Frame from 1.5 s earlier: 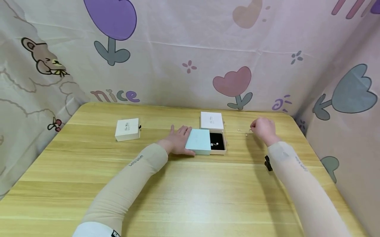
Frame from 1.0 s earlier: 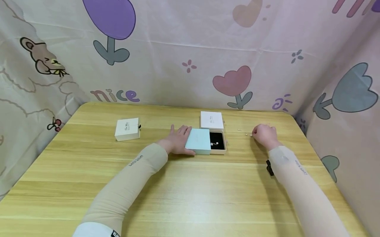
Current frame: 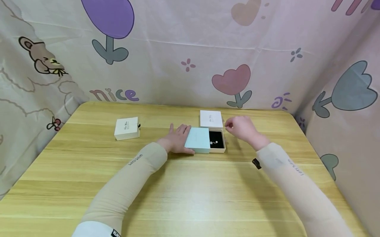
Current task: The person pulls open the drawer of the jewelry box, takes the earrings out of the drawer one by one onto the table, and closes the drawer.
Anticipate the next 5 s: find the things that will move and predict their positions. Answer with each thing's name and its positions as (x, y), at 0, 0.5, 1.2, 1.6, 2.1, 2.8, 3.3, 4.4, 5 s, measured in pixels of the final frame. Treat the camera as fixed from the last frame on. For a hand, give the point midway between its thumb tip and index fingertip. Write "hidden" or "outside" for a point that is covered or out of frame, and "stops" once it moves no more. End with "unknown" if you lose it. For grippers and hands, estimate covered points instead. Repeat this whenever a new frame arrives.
pearl earring: (214, 142) (214, 142) (213, 142) (226, 132) (247, 131) (248, 137) (250, 138) stops
right hand: (223, 127) (212, 141) (212, 141) (224, 132) (245, 128) (249, 138) (251, 140) (218, 142) (218, 142)

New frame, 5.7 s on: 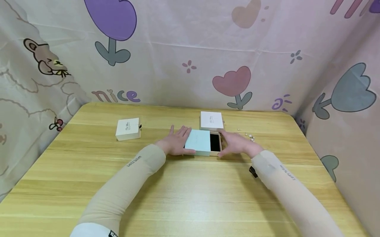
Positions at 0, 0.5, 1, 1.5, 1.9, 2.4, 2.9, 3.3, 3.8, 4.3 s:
light blue jewelry box: (199, 142) (199, 142) (199, 142) (199, 142) (199, 142) (193, 142) (185, 132) (181, 125) (180, 120) (181, 118)
right hand: (214, 142) (210, 142) (207, 142) (203, 144) (202, 144) (200, 143) (208, 134) (217, 125) (222, 126) (222, 128)

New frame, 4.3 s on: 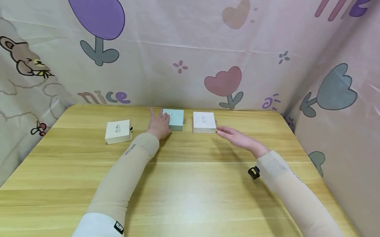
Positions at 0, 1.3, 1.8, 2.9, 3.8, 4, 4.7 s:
cream jewelry box with black pull tab: (118, 132) (120, 132) (126, 135) (167, 144) (189, 143) (192, 143) (194, 143)
left hand: (166, 123) (115, 132) (122, 137) (165, 147) (188, 144) stops
right hand: (215, 129) (212, 136) (210, 137) (207, 139) (207, 140) (208, 140) (213, 141)

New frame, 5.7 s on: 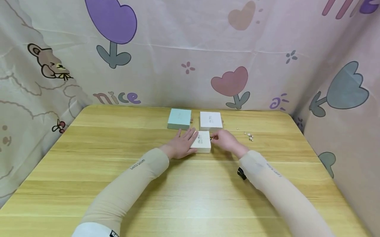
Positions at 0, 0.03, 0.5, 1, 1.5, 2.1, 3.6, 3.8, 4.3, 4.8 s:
small stud earring: hidden hidden hidden hidden (215, 139) (215, 139) (232, 128) (237, 131) (240, 134) (240, 134)
right hand: (208, 140) (207, 140) (208, 140) (214, 141) (221, 141) (215, 135) (229, 129) (234, 131) (239, 134) (238, 132)

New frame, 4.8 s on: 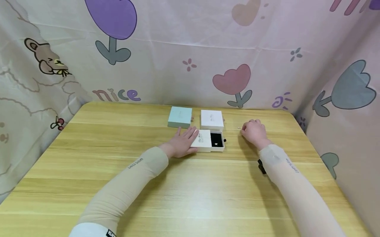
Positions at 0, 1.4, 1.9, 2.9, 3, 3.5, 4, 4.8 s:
small gold star earring: (216, 144) (216, 144) (216, 143) (248, 136) (248, 137) (248, 139) hidden hidden
right hand: (240, 131) (215, 147) (217, 146) (250, 137) (250, 138) (250, 139) (228, 134) unknown

